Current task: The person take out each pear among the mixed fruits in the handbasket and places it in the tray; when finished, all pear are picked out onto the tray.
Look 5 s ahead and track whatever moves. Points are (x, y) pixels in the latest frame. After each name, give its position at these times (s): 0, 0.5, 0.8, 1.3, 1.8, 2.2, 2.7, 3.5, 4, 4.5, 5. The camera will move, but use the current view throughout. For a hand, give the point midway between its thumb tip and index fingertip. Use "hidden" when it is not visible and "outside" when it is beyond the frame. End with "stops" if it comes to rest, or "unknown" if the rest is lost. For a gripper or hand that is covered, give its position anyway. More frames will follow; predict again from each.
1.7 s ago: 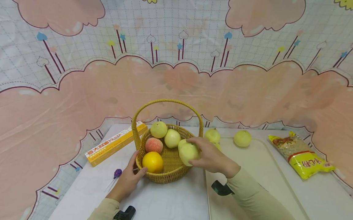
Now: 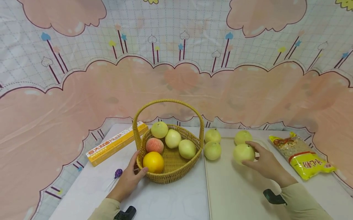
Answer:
pale green pear: (244, 155) (251, 154) (252, 154) (251, 153) stops
right hand: (239, 152) (247, 151) (248, 151) (247, 150) (245, 149) (244, 149) (246, 146) (221, 143) (194, 144) (172, 132) (162, 125)

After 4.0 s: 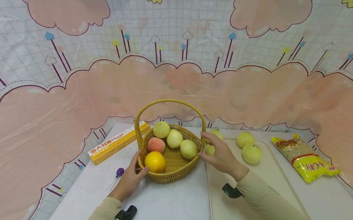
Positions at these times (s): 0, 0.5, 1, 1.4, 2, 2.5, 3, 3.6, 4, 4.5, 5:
pale green pear: (162, 130) (162, 130) (162, 130) (162, 130) (161, 129) (161, 129) (162, 128) (165, 130) (171, 136) (184, 143) (201, 150)
right hand: (196, 144) (174, 132) (164, 125) (161, 122) (158, 125) (156, 126) (157, 125) (161, 127) (167, 133) (180, 142) (198, 150)

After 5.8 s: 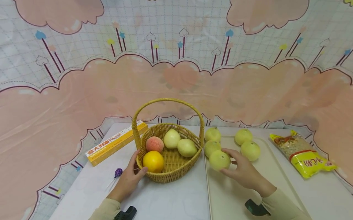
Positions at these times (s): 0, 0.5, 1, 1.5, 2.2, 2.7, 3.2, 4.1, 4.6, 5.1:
pale green pear: (220, 161) (220, 166) (218, 167) (216, 167) (214, 167) (214, 167) (218, 165) stops
right hand: (216, 159) (218, 164) (215, 165) (214, 164) (214, 161) (215, 162) (214, 157) (184, 147) (177, 144) (175, 142)

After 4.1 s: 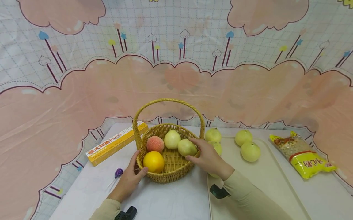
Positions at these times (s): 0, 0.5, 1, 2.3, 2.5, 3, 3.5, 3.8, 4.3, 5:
pale green pear: (187, 148) (186, 148) (185, 147) (172, 155) stops
right hand: (184, 148) (178, 145) (176, 143) (172, 149) (171, 150) (168, 150) stops

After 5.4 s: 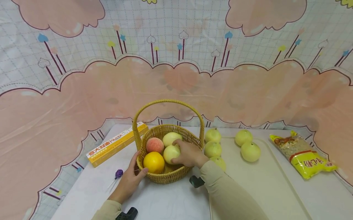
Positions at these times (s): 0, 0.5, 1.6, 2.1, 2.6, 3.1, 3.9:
pale green pear: (172, 155) (174, 154) (176, 149) (184, 152) (192, 156) (192, 155) (214, 147)
right hand: (168, 153) (169, 152) (170, 146) (177, 149) (185, 153) (184, 153) (209, 145)

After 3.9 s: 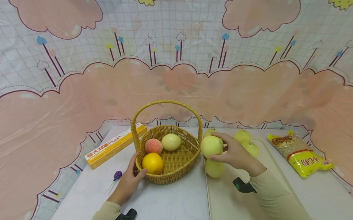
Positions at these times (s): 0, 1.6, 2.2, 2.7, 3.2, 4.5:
pale green pear: (212, 147) (254, 163) (259, 167) (259, 167) (259, 167) (257, 171)
right hand: (207, 145) (251, 159) (254, 163) (254, 164) (255, 164) (261, 156)

